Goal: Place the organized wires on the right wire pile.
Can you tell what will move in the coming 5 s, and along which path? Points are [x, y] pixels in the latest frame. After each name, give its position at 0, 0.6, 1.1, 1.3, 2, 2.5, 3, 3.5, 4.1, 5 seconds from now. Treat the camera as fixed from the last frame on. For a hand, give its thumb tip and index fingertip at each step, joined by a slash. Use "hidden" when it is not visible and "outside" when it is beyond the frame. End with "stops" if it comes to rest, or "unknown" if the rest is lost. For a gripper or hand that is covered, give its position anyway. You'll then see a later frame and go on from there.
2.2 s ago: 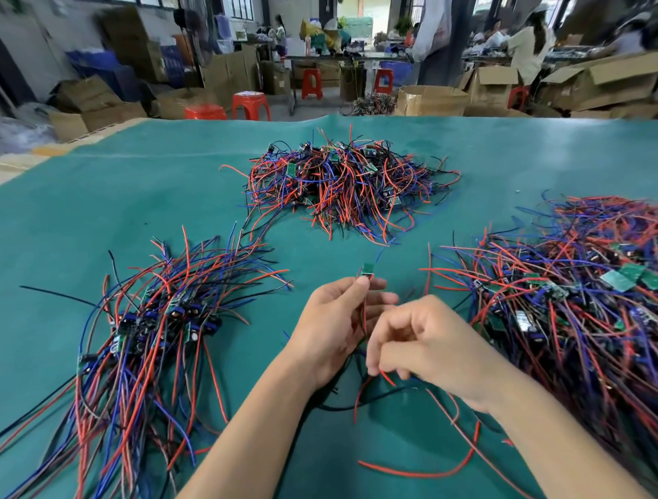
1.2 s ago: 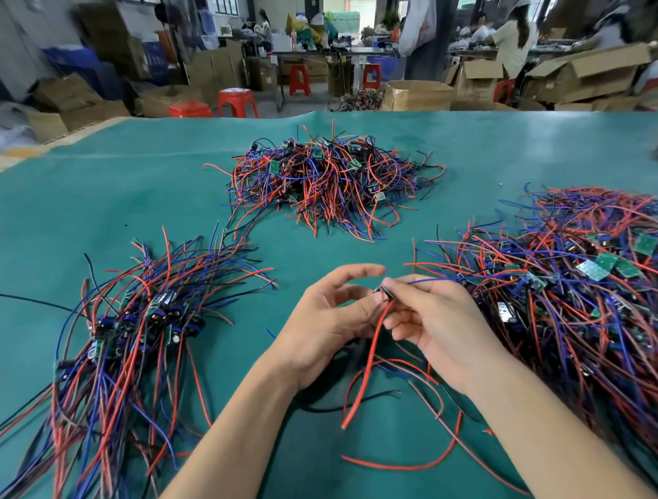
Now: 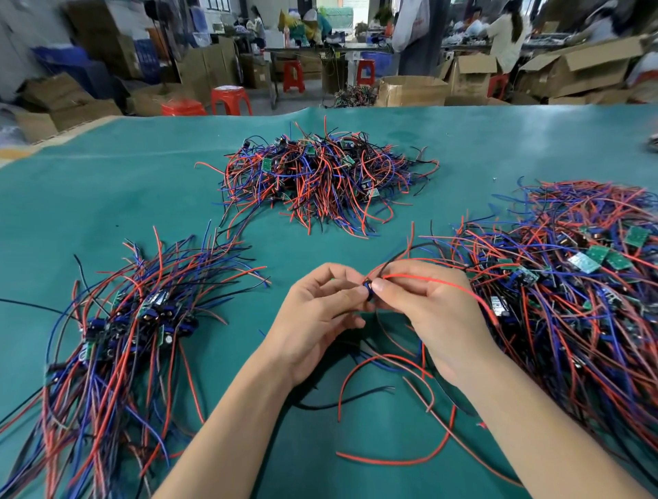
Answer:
small circuit board with colored wires: [368, 288] [365, 298] [372, 304] [372, 295] [381, 297] [388, 315] [354, 274] [377, 296] [519, 202] [189, 294]
left hand: [368, 293]/[364, 285] [363, 298]/[350, 270] [370, 305]/[369, 279] [353, 297]/[364, 281] [386, 296]/[387, 307] [395, 320]/[396, 321] [362, 292]/[362, 279] [381, 304]/[380, 319] [386, 315]/[394, 329] [379, 307]/[390, 315]
right hand: [376, 285]/[371, 281] [369, 288]/[370, 289] [370, 292]/[374, 296] [378, 281]/[381, 286] [376, 278]/[381, 286] [482, 224]/[485, 233] [428, 228]/[374, 261] [376, 279]/[376, 279] [530, 186]/[540, 204] [360, 229]/[357, 218]

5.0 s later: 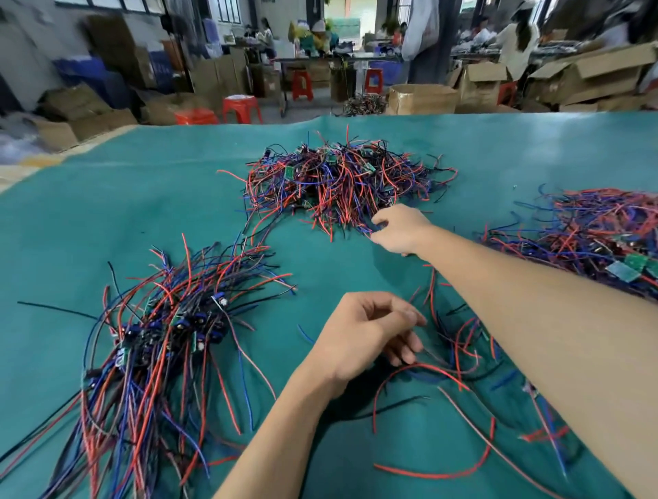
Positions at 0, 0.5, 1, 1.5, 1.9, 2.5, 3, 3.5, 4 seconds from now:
small circuit board with colored wires: [393, 200] [393, 204] [447, 282] [443, 300] [475, 249] [416, 286] [422, 301] [424, 304] [428, 305]
left hand: [410, 317]/[422, 325] [393, 302]/[398, 292] [404, 290]/[416, 304] [374, 316]/[396, 302] [344, 249]/[388, 265] [403, 286]/[421, 302] [411, 305]/[420, 325] [418, 313]/[425, 332] [420, 316]/[429, 335]
right hand: [383, 237]/[378, 226] [399, 232]/[404, 241] [400, 329]/[397, 348] [431, 307]/[431, 284] [470, 261]/[470, 237] [413, 286]/[435, 292] [425, 282]/[429, 279] [451, 269]/[466, 267] [432, 291]/[424, 283]

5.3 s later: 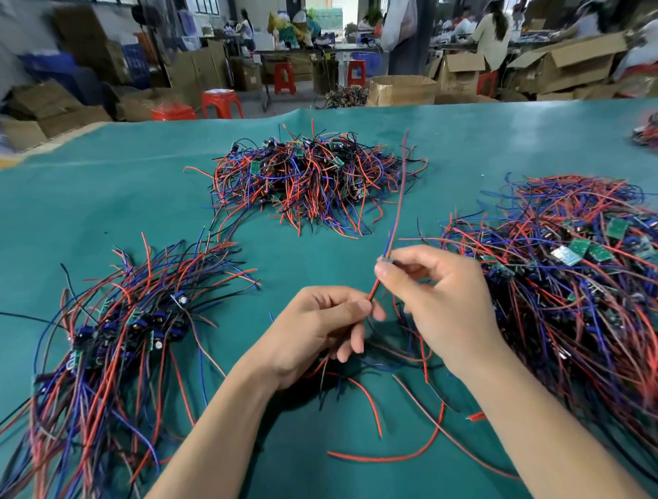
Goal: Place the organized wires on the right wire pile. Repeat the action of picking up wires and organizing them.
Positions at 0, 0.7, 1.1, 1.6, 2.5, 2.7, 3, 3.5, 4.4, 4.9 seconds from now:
small circuit board with colored wires: [381, 270] [482, 202] [177, 254] hidden hidden hidden hidden hidden hidden hidden
small circuit board with colored wires: hidden hidden hidden hidden [327, 260] [345, 257] [388, 260] [364, 276] [365, 277] [364, 282]
left hand: [370, 303]/[383, 318] [367, 309]/[380, 320] [355, 322]/[363, 316] [363, 312]/[378, 314] [328, 292]/[344, 271] [333, 305]/[361, 281] [360, 324]/[389, 303] [360, 287]/[375, 302] [365, 294]/[375, 310] [363, 279]/[367, 313]
right hand: [380, 265]/[378, 268] [481, 190]/[475, 199] [175, 243]/[213, 261] [346, 237]/[338, 232] [345, 321]/[338, 333] [357, 297]/[365, 325] [381, 271]/[381, 261] [362, 288]/[355, 283] [373, 271]/[372, 269] [375, 279]/[373, 259]

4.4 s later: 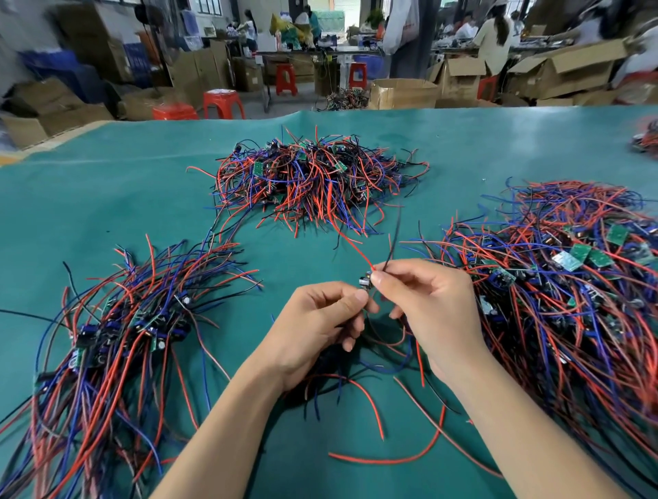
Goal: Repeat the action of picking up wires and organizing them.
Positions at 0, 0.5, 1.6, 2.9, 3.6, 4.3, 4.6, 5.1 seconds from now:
small circuit board with colored wires: [367, 280] [367, 285] [375, 303] [396, 262] [338, 116] [129, 282] stops
small circuit board with colored wires: hidden hidden hidden hidden hidden hidden [356, 194] [334, 270]
left hand: [367, 297]/[377, 312] [366, 281]/[370, 315] [372, 308]/[379, 339] [375, 314]/[389, 335] [380, 329]/[392, 320] [370, 320]/[388, 313] [364, 313]/[377, 302] [337, 278]/[357, 278]
right hand: [375, 273]/[374, 271] [377, 281]/[375, 262] [467, 235]/[468, 243] [388, 263]/[402, 247] [315, 119]/[332, 112] [364, 232]/[362, 234] [363, 227]/[361, 228] [357, 303]/[363, 328]

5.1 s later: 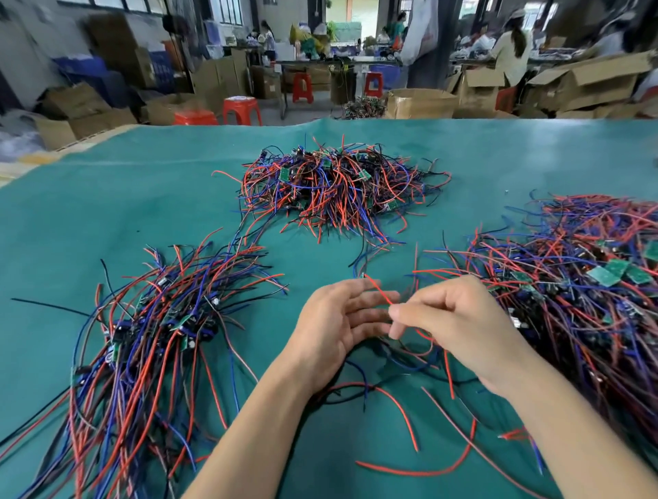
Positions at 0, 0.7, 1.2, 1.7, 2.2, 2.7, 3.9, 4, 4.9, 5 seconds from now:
small circuit board with colored wires: [365, 278] [393, 290] [405, 298] [378, 284] [390, 300] [392, 300] [383, 281] [393, 286] [522, 237] [580, 234]
left hand: [365, 285]/[384, 286] [397, 320]/[402, 318] [401, 305]/[403, 312] [377, 301]/[382, 294] [391, 311]/[401, 302] [387, 307]/[396, 316] [378, 290]/[398, 296] [386, 296]/[404, 306] [409, 319]/[426, 350] [406, 318]/[425, 344]
right hand: [387, 311]/[393, 337] [407, 279]/[400, 282] [410, 282]/[405, 272] [404, 298]/[393, 272] [396, 293]/[401, 285] [401, 286]/[386, 288] [434, 259]/[423, 267] [384, 292]/[386, 303] [504, 236]/[506, 240] [553, 228]/[556, 235]

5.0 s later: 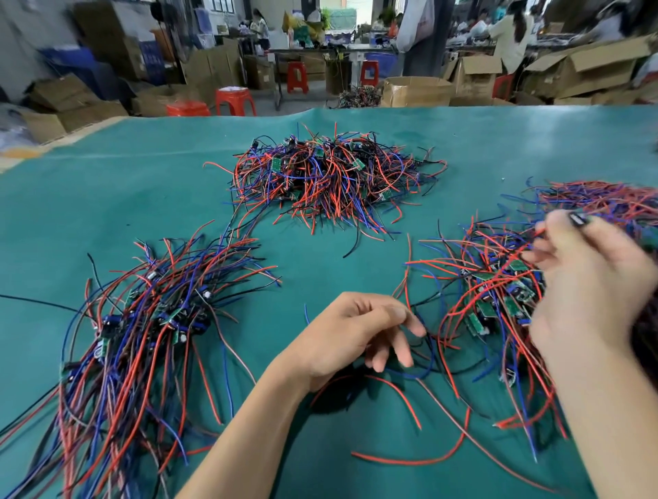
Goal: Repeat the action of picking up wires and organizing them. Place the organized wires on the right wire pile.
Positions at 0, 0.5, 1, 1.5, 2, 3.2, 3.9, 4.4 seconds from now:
small circuit board with colored wires: [577, 219] [401, 186] [175, 316] stops
small circuit board with colored wires: hidden hidden hidden [386, 194] [371, 268] [413, 306] [406, 287] [403, 281]
left hand: [400, 308]/[420, 334] [397, 312]/[410, 321] [393, 312]/[400, 324] [390, 310]/[408, 313] [360, 268]/[373, 280] [411, 309]/[408, 331] [400, 304]/[408, 316] [400, 302]/[400, 321]
right hand: [549, 214]/[552, 221] [382, 189]/[384, 186] [283, 225]/[304, 242] [388, 223]/[375, 229] [386, 321]/[372, 332] [447, 258]/[442, 266] [582, 229]/[563, 228] [391, 294]/[394, 286]

